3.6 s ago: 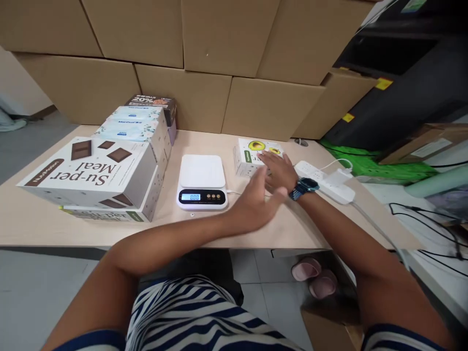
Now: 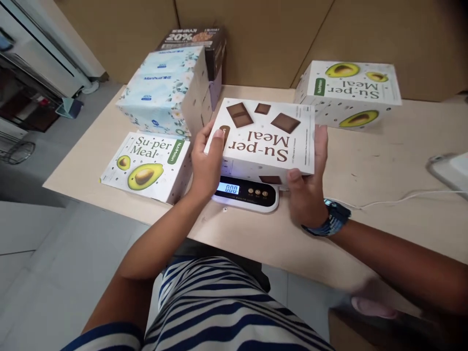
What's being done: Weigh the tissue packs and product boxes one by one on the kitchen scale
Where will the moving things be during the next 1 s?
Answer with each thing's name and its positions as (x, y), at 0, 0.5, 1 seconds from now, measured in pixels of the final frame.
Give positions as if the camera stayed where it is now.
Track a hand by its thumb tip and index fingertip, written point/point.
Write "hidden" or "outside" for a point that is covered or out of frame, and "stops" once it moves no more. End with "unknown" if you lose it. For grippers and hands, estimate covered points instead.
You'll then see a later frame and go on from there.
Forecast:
left hand: (219, 125)/(217, 122) (228, 122)/(224, 121) (227, 118)/(226, 114)
right hand: (286, 171)/(323, 116) (306, 167)/(338, 114) (329, 167)/(408, 122)

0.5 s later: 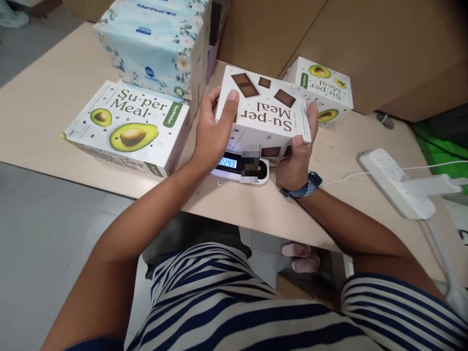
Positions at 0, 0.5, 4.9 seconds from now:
left hand: (231, 92)/(224, 93) (231, 88)/(226, 86) (176, 81)/(204, 85)
right hand: (294, 145)/(320, 101) (312, 145)/(365, 112) (307, 152)/(306, 120)

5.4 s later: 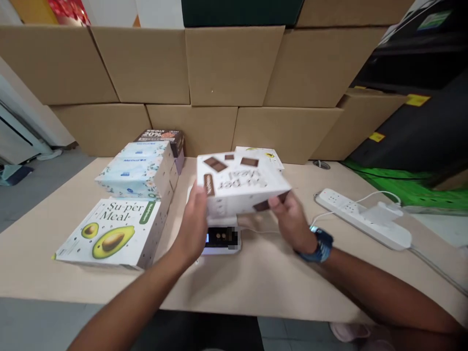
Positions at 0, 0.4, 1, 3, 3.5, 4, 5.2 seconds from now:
chocolate Su-per Meal box: (241, 180) (272, 153) (261, 142) (267, 152) stops
avocado Su-per Meal box: (111, 232) (111, 232) (111, 232) (218, 195) (220, 192) stops
left hand: (201, 175)/(216, 171) (264, 144)/(261, 147) (255, 140)/(249, 141) (185, 209)/(208, 192) (178, 200)/(196, 188) (176, 196)/(199, 186) (173, 195)/(192, 181)
right hand: (269, 193)/(265, 168) (285, 156)/(293, 142) (273, 153)/(283, 137) (237, 197)/(249, 173) (238, 213)/(239, 183) (241, 222)/(253, 180) (264, 205)/(271, 180)

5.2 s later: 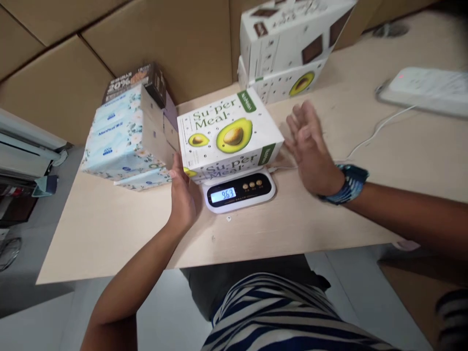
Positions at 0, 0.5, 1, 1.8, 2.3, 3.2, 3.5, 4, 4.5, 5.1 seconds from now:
avocado Su-per Meal box: (228, 135) (255, 77) outside outside stops
blue floral tissue pack: (123, 148) (123, 148) (123, 148) (123, 148) (121, 160) (227, 145) (227, 145) (227, 145) (282, 91) (283, 106)
left hand: (165, 166)/(187, 139) (203, 143)/(204, 76) unknown
right hand: (296, 137)/(298, 98) (326, 88)/(290, 37) (297, 13)/outside (248, 126)/(280, 48) unknown

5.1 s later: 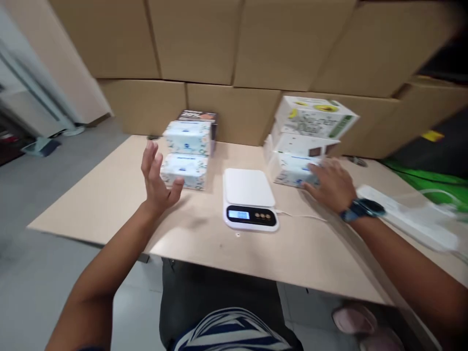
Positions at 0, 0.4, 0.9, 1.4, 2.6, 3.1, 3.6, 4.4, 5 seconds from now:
blue floral tissue pack: (184, 171) (186, 173) (254, 180) (255, 180) (255, 180) (326, 148) (318, 146) (319, 153) (319, 153)
blue floral tissue pack: (189, 137) (189, 137) (189, 137) (189, 137) (189, 137) (189, 137) (189, 137) (184, 134) (252, 176)
left hand: (184, 178)/(164, 144) (152, 153)/(169, 165) (233, 177)/(230, 169) (220, 174)/(222, 177) (290, 139)/(275, 132) (312, 126)/(307, 123) (296, 123)/(292, 125) (138, 103)/(173, 116) (214, 172)/(219, 176)
right hand: (294, 183)/(297, 165) (192, 174)/(195, 175) (285, 194)/(272, 182) (276, 206)/(290, 176) (329, 170)/(359, 151) (333, 162)/(357, 148) (320, 170)/(335, 150) (188, 140)/(204, 115) (273, 206)/(271, 178)

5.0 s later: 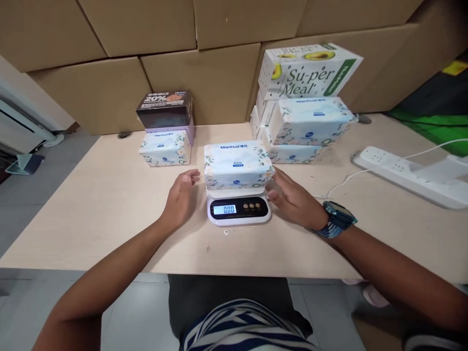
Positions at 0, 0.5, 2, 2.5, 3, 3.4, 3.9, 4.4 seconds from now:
blue floral tissue pack: (238, 164) (300, 173) stops
blue floral tissue pack: (165, 147) (165, 147) (172, 153) (182, 140) (236, 169) stops
left hand: (187, 173)/(199, 172) (187, 171)/(194, 167) (142, 148)/(127, 149) (175, 189)/(149, 154) (205, 193)/(212, 165) (198, 185)/(210, 165) (195, 184)/(205, 166) (203, 200)/(210, 163)
right hand: (263, 197)/(258, 163) (271, 192)/(268, 160) (236, 188)/(231, 179) (223, 144)/(206, 123) (256, 206)/(261, 163) (265, 185)/(255, 173) (262, 189)/(272, 156) (255, 203)/(259, 166)

